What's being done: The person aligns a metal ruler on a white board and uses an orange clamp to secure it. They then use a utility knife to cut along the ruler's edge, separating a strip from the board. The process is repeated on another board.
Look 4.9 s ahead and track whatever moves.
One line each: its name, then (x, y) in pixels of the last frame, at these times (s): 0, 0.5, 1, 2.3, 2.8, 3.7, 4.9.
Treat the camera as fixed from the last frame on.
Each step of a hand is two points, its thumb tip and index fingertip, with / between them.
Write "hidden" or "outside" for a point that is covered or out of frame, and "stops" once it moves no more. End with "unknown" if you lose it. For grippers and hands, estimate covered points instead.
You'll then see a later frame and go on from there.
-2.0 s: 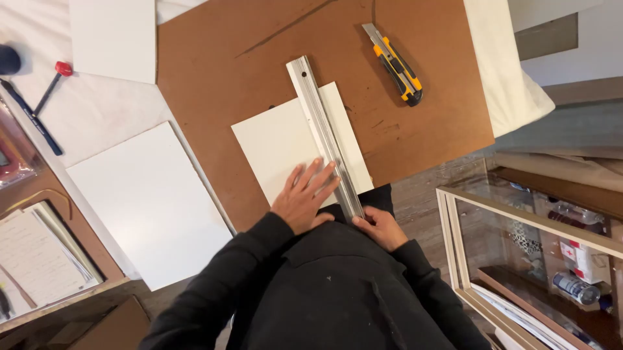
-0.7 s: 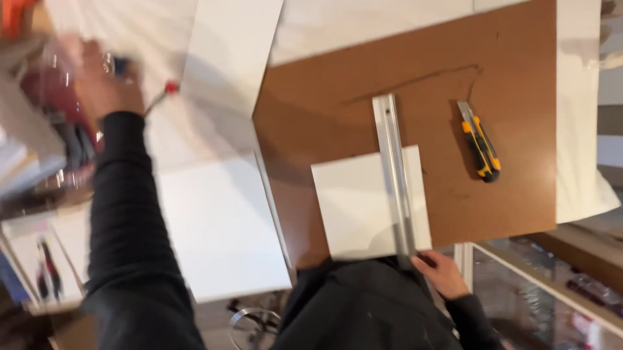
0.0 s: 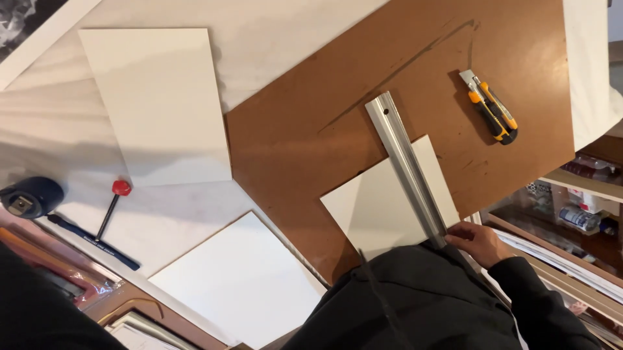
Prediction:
metal ruler: (409, 168) (401, 166) (461, 229) (422, 195) (421, 193) (410, 188) (422, 194)
orange spring clamp: hidden hidden (541, 313) (500, 272) (499, 269) (560, 204) (559, 200)
left hand: (143, 106)/(121, 79) (168, 182)/(140, 155) (501, 291)/(483, 264) (430, 203)/(425, 184) (428, 202)/(415, 176) stops
right hand: (448, 239)/(450, 236) (445, 230)/(443, 223) (518, 296)/(521, 241) (472, 271)/(463, 249) (471, 271)/(463, 250) (525, 209)/(575, 177) (471, 266)/(477, 253)

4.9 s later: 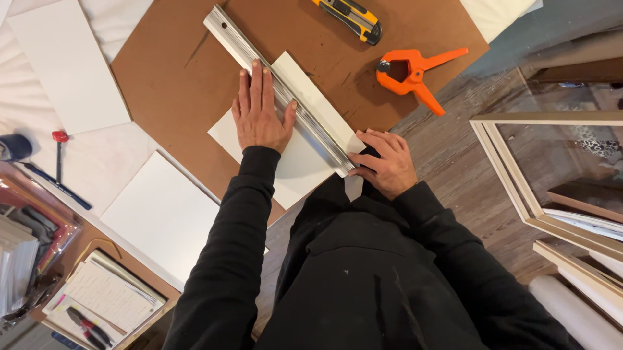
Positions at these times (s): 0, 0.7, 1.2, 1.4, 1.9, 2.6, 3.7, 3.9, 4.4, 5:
left hand: (292, 102)/(264, 70) (293, 104)/(265, 71) (294, 103)/(265, 70) (295, 105)/(270, 73) (294, 105)/(269, 74) (254, 115)/(235, 100) (275, 104)/(272, 82) (308, 125)/(281, 94) (317, 131)/(283, 92) (320, 132)/(284, 91)
right hand: (352, 174)/(352, 157) (348, 171)/(351, 156) (348, 174)/(339, 157) (350, 173)/(339, 157) (358, 173)/(341, 156) (355, 169)/(342, 158) (353, 169)/(341, 158) (355, 175)/(341, 158) (359, 176)/(353, 170) (400, 115)/(432, 50)

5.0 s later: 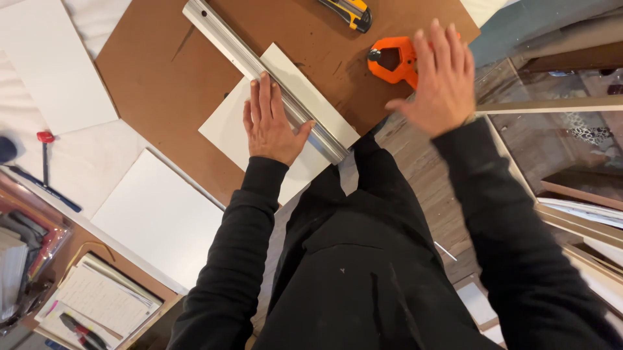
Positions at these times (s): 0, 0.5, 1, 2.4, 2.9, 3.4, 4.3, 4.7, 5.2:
metal ruler: (266, 82) (271, 85) (273, 82) (275, 80) (275, 81) (282, 81) (279, 75) (278, 73) (282, 78)
orange spring clamp: (401, 61) (442, 136) (383, 197) (345, 163) (351, 166) stops
yellow and black utility knife: (346, 10) (346, 10) (346, 10) (346, 10) (346, 10) (296, 73) (283, 75) (297, 91) (331, 124)
left hand: (313, 124)/(273, 84) (316, 125)/(278, 85) (318, 126)/(279, 87) (318, 122)/(278, 83) (316, 119)/(261, 64) (305, 102)/(248, 42) (301, 90)/(246, 35) stops
right hand: (393, 102)/(423, 32) (425, 158)/(421, 132) (382, 217)/(382, 193) (350, 182)/(364, 168) (336, 23)/outside (309, 91)/(299, 49) (304, 89)/(293, 69) (320, 106)/(308, 85) (349, 141)/(337, 115)

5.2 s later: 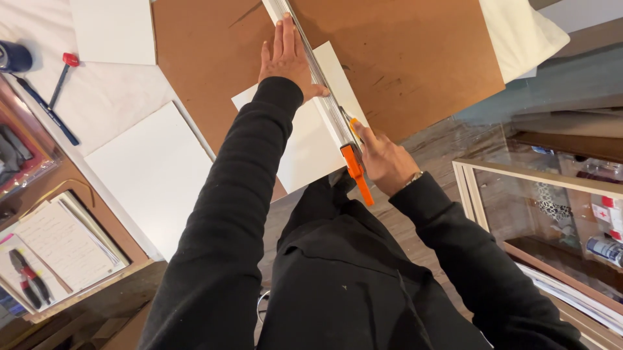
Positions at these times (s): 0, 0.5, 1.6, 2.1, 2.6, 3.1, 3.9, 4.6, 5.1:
metal ruler: (312, 75) (315, 76) (318, 81) (319, 80) (319, 76) stops
yellow and black utility knife: (355, 127) (372, 159) (418, 214) (371, 114) (334, 73) (343, 89) (424, 195) (340, 73) (335, 70)
left hand: (327, 94)/(290, 23) (327, 95)/(292, 23) (324, 91)/(291, 23) (332, 100)/(294, 30) (335, 97)/(299, 30) (333, 95)/(302, 27) (337, 96)/(305, 29) (339, 97)/(303, 24) (336, 94)/(303, 25)
right hand: (364, 149)/(360, 122) (380, 180)/(376, 155) (421, 230)/(419, 212) (374, 134)/(377, 108) (343, 95)/(340, 69) (354, 105)/(348, 83) (425, 223)/(424, 199) (351, 94)/(348, 67) (348, 93)/(344, 66)

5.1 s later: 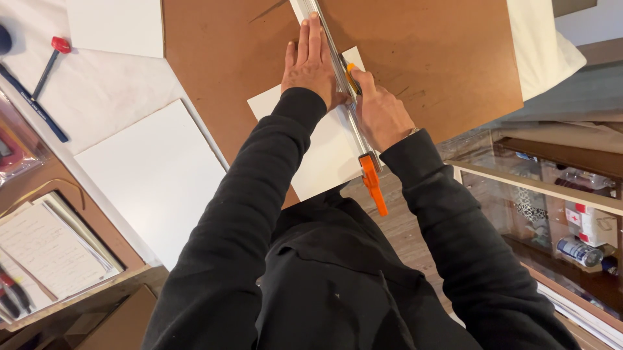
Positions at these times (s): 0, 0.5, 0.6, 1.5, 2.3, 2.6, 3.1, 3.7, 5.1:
yellow and black utility knife: (352, 77) (363, 108) (369, 123) (396, 189) (360, 85) (350, 75) (347, 71) (374, 135) (387, 113)
right hand: (361, 100)/(359, 72) (376, 136)/(370, 105) (380, 149)/(375, 119) (411, 208)/(403, 176) (366, 105)/(367, 78) (358, 97)/(357, 70) (349, 98)/(353, 73) (380, 163)/(379, 133) (392, 136)/(394, 108)

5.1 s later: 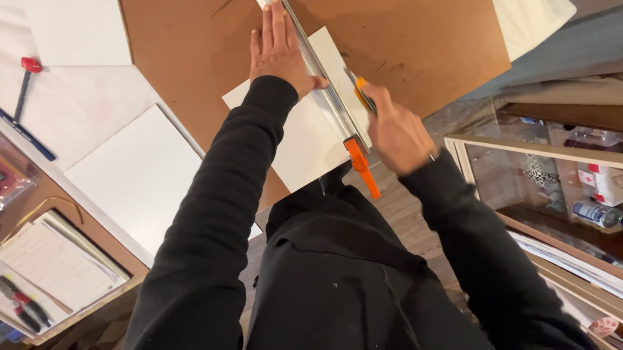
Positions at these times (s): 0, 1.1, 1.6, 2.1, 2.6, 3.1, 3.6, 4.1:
yellow and black utility knife: (364, 93) (349, 100) (401, 190) (344, 73) (323, 54) (354, 112) (379, 160) (354, 92)
right hand: (373, 117)/(371, 87) (364, 125)/(356, 96) (418, 207)/(411, 186) (354, 100)/(351, 63) (334, 79)/(329, 49) (369, 138)/(359, 108) (407, 195)/(388, 154) (363, 118)/(361, 89)

